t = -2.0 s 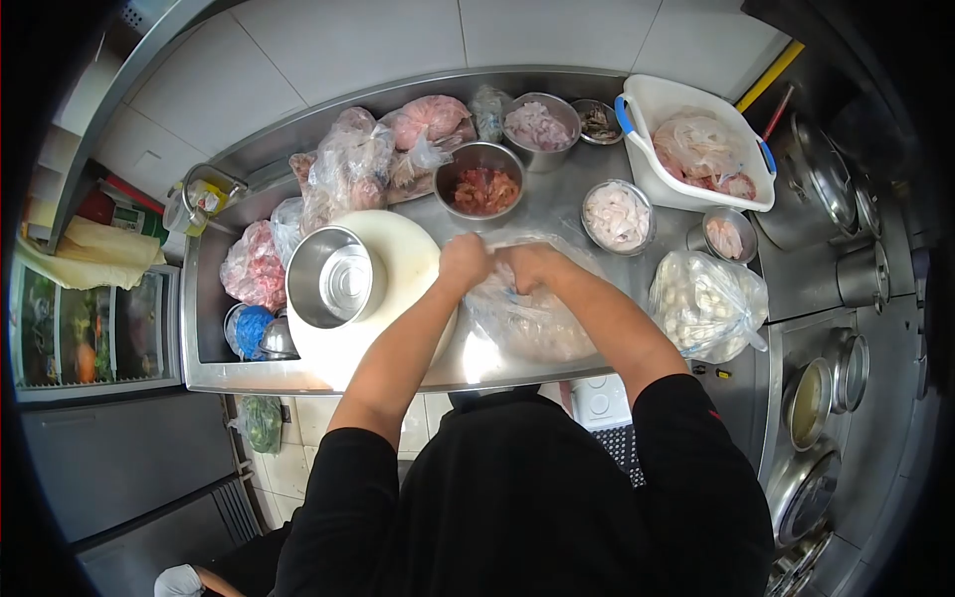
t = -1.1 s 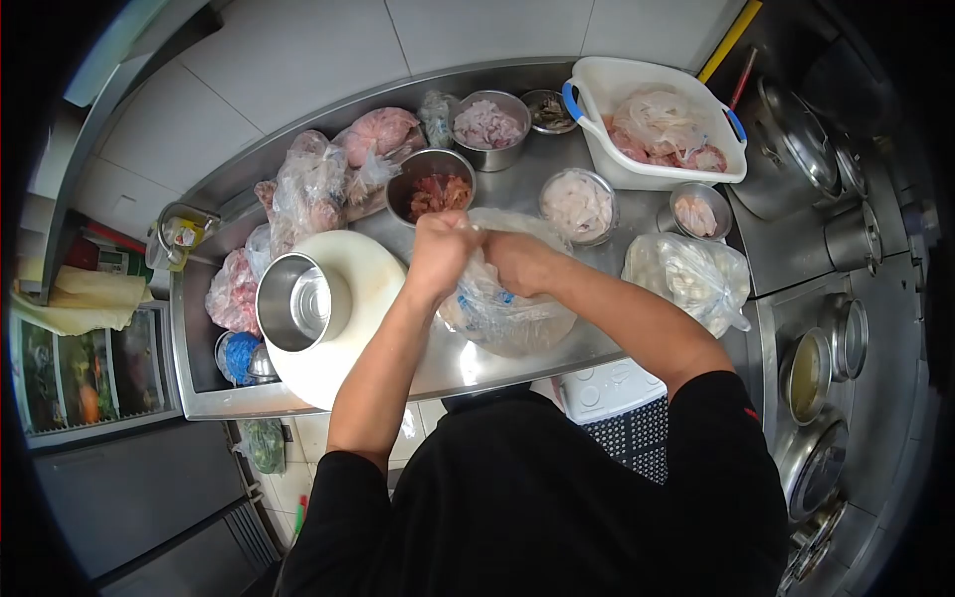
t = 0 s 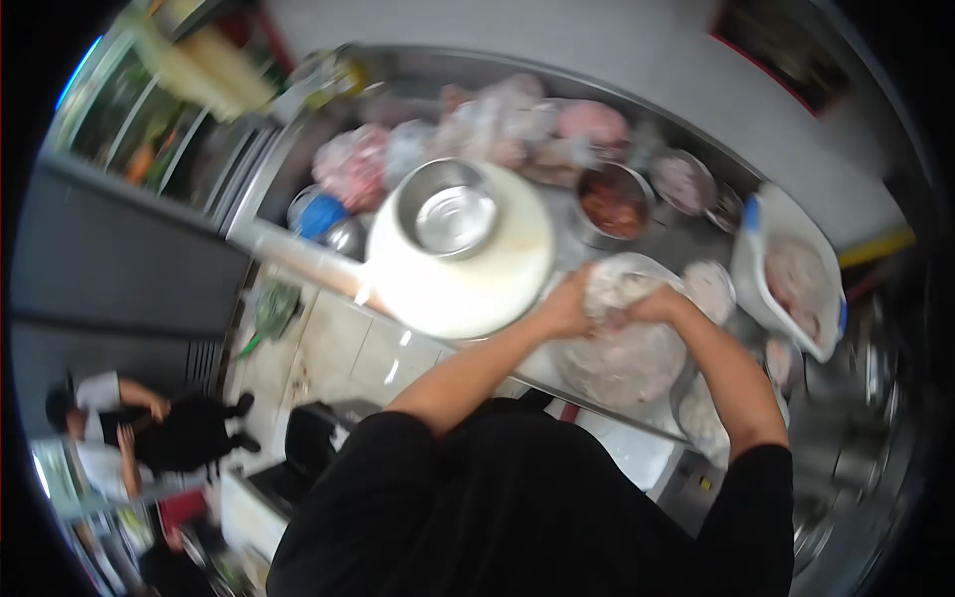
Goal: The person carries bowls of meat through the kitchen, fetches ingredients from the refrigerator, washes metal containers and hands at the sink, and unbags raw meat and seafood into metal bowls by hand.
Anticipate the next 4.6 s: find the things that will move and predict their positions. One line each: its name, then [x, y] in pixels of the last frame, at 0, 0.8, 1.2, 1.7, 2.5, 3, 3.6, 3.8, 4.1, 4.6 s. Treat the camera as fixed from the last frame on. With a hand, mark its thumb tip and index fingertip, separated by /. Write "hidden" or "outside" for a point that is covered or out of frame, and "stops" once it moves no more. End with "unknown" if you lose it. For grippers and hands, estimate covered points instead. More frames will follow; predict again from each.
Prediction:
clear plastic bag of pale raw meat: [619, 351] [608, 351] [606, 352] [607, 357] [612, 345] [612, 362] [606, 358] [612, 350] [615, 338] [589, 326]
clump of pale raw meat strips: [619, 288] [627, 283] [636, 314] [628, 283] [611, 315] [606, 306] [611, 308] [640, 290] [715, 228] [433, 127]
left hand: [595, 331]/[590, 269] [602, 317]/[592, 283] [600, 318]/[600, 300] [601, 303]/[597, 279] [579, 281]/[582, 246] [585, 326]/[585, 298] [595, 313]/[588, 295] [589, 308]/[584, 298] [588, 312]/[588, 296] [407, 228]/[388, 195]
right hand: [613, 333]/[606, 304] [624, 329]/[610, 299] [622, 322]/[627, 303] [615, 316]/[608, 284] [619, 337]/[616, 317] [618, 329]/[611, 304] [625, 331]/[624, 306] [645, 318]/[652, 291] [705, 262]/[711, 232] [454, 171]/[463, 147]

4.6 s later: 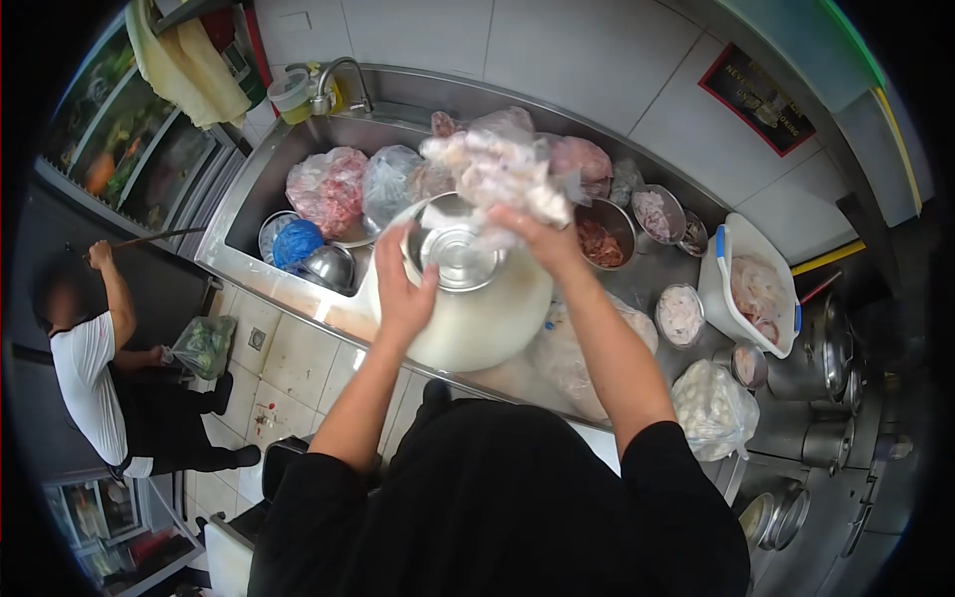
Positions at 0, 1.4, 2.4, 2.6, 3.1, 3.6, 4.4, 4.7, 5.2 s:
deep straight-sided steel bowl: [455, 246] [473, 268] stops
shallow round steel bowl: [680, 316] [637, 261] [421, 198] [480, 235] [485, 250] [481, 234] [462, 190] [469, 202] [436, 184]
clump of pale raw meat strips: [500, 172] [464, 272] stops
left hand: [439, 266]/[421, 231] [534, 294]/[529, 254] [373, 226]/[397, 166] [428, 247]/[472, 209] [440, 265]/[489, 250] [441, 228]/[490, 202] [410, 206]/[440, 157] [420, 219]/[447, 166] [394, 210]/[403, 149]
right hand: [500, 214]/[504, 189] [662, 293]/[661, 287] [404, 224]/[418, 190] [468, 281]/[482, 262] [441, 275]/[460, 249] [461, 256]/[478, 231] [485, 299]/[465, 262] [456, 226]/[472, 191] [479, 267]/[473, 261]

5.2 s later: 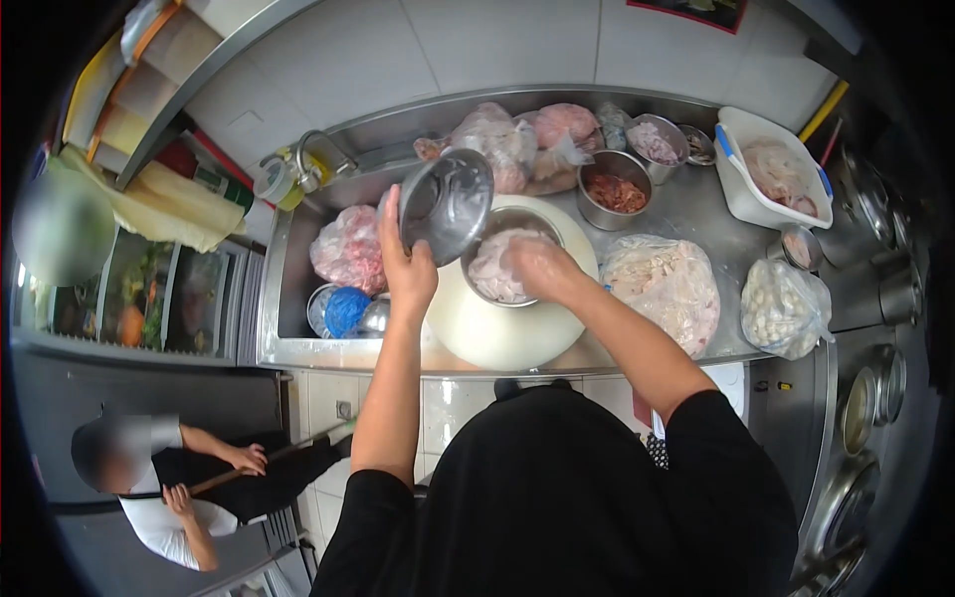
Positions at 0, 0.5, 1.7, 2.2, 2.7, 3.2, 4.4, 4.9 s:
shallow round steel bowl: [446, 206] [337, 252] [380, 317] stops
clump of pale raw meat strips: [504, 266] [495, 267] [489, 249] [489, 249] [489, 249] [489, 249] [497, 249] [492, 260]
left hand: [419, 245]/[401, 189] [330, 285]/[310, 267] [351, 171]/[359, 175] [336, 167]/[342, 178] [324, 190]/[334, 187] [331, 207]/[334, 206] [466, 250]/[461, 247] [459, 240]/[450, 249]
right hand: [518, 262]/[510, 259] [499, 255]/[493, 239] [343, 271]/[344, 263] [341, 234]/[349, 230] [335, 189]/[336, 193] [331, 204]/[327, 210] [506, 274]/[508, 239] [499, 248]/[498, 232]

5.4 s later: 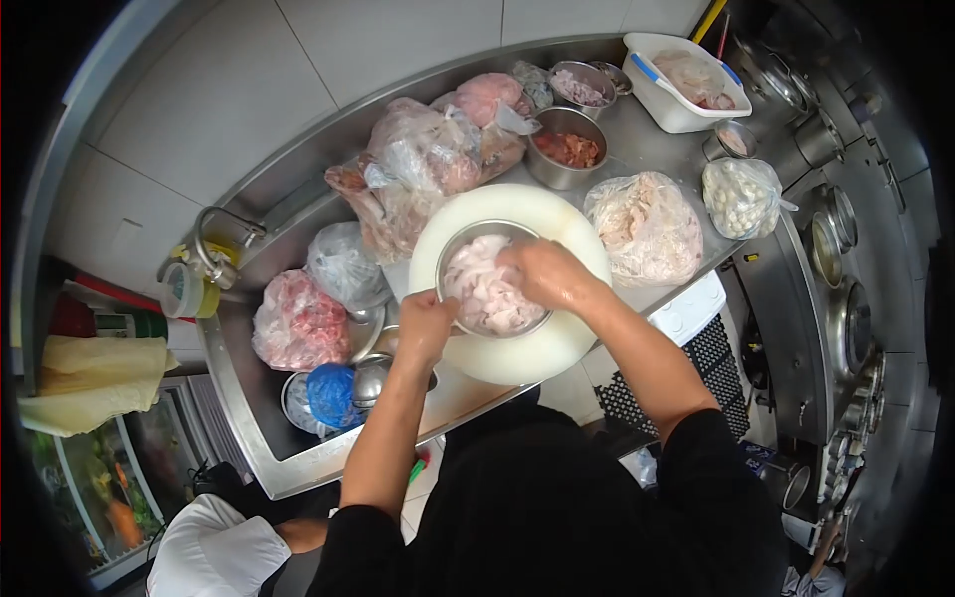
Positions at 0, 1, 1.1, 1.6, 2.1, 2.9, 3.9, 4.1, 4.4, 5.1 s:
deep straight-sided steel bowl: [494, 279] [539, 378] [523, 333] [500, 280] [496, 278] [496, 278] [496, 278] [496, 278] [496, 278] [504, 272]
clump of pale raw meat strips: [489, 284] [530, 376] [512, 342] [471, 287] [477, 279] [477, 279] [477, 279] [477, 279] [477, 279] [512, 273]
left hand: [453, 305]/[458, 310] [455, 420]/[447, 429] [457, 362]/[464, 359] [377, 304]/[386, 303] [244, 236]/[251, 239] [248, 281]/[253, 274] [277, 307]/[286, 305] [329, 305]/[335, 302] [395, 284]/[397, 273] [455, 271]/[449, 254]
right hand: [513, 284]/[499, 263] [571, 400]/[558, 351] [548, 344]/[512, 281] [440, 293]/[428, 264] [334, 362]/[329, 348] [248, 287]/[247, 282] [285, 325]/[288, 317] [313, 326]/[307, 312] [499, 248]/[488, 231] [688, 239]/[690, 234]

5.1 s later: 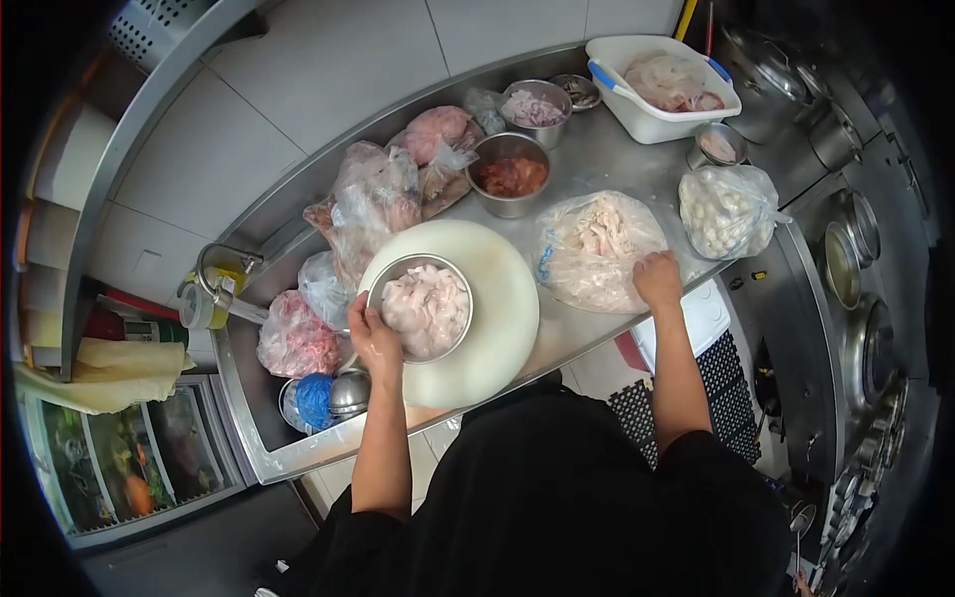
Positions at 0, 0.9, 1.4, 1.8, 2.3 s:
left hand: [369, 308]/[368, 293] [249, 305]/[254, 299] [250, 267]/[254, 263] [244, 280]/[240, 273] [325, 388]/[320, 375]
right hand: [638, 264]/[644, 259] [598, 299]/[605, 288] [559, 356]/[566, 346] [541, 359]/[545, 348] [504, 323]/[507, 310]

